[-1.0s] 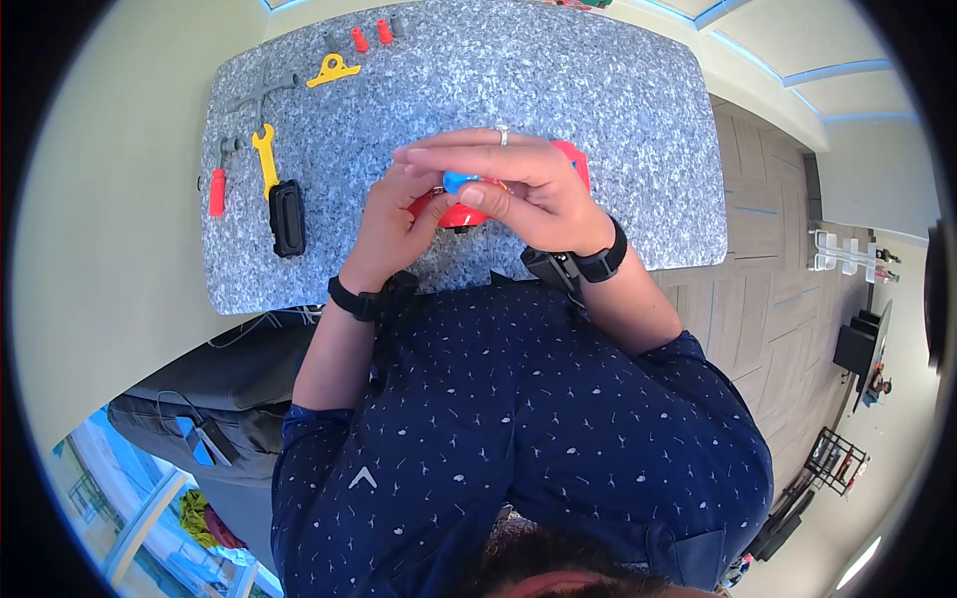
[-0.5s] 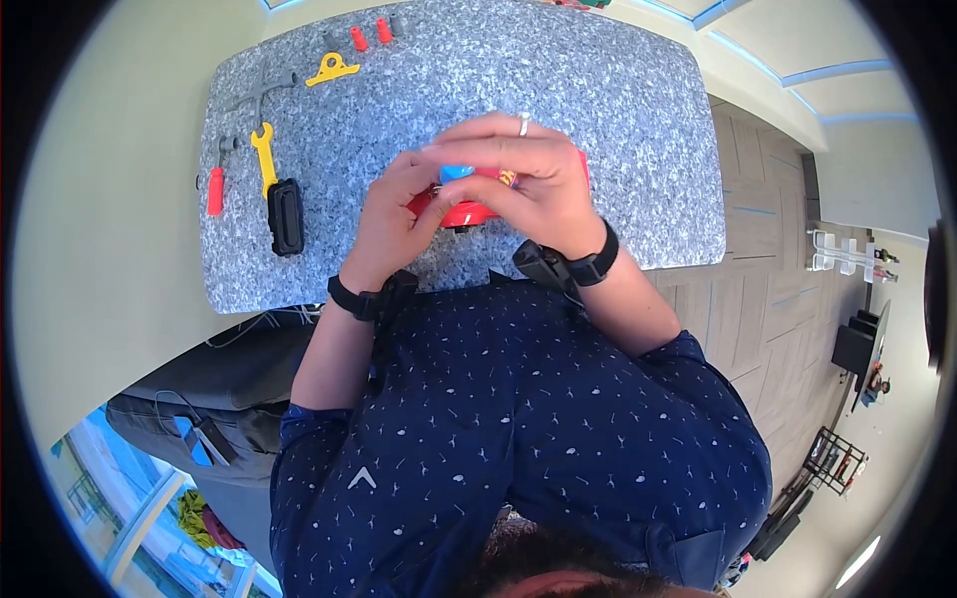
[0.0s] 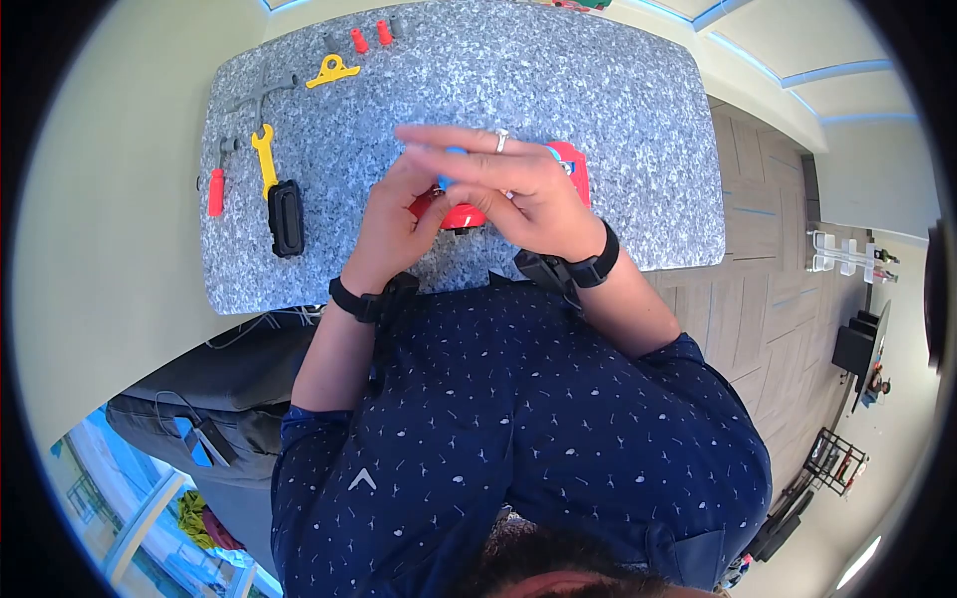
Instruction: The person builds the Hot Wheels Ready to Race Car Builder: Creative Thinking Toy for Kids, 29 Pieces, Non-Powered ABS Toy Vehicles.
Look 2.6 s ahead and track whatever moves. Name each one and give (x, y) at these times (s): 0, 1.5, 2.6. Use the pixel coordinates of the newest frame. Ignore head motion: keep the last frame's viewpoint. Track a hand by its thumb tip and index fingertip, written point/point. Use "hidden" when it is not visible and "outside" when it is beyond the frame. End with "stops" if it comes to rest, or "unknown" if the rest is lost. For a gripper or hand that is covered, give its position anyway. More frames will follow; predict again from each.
blue toy screwdriver: (450, 172) (465, 179) (634, 120)
red Hot Wheels toy car: (498, 187) (504, 188) (482, 131)
left hand: (449, 200)/(449, 187) (456, 200)/(463, 170) (441, 151)/(445, 103)
right hand: (442, 202)/(412, 165) (458, 187)/(424, 156) (630, 123)/(647, 113)

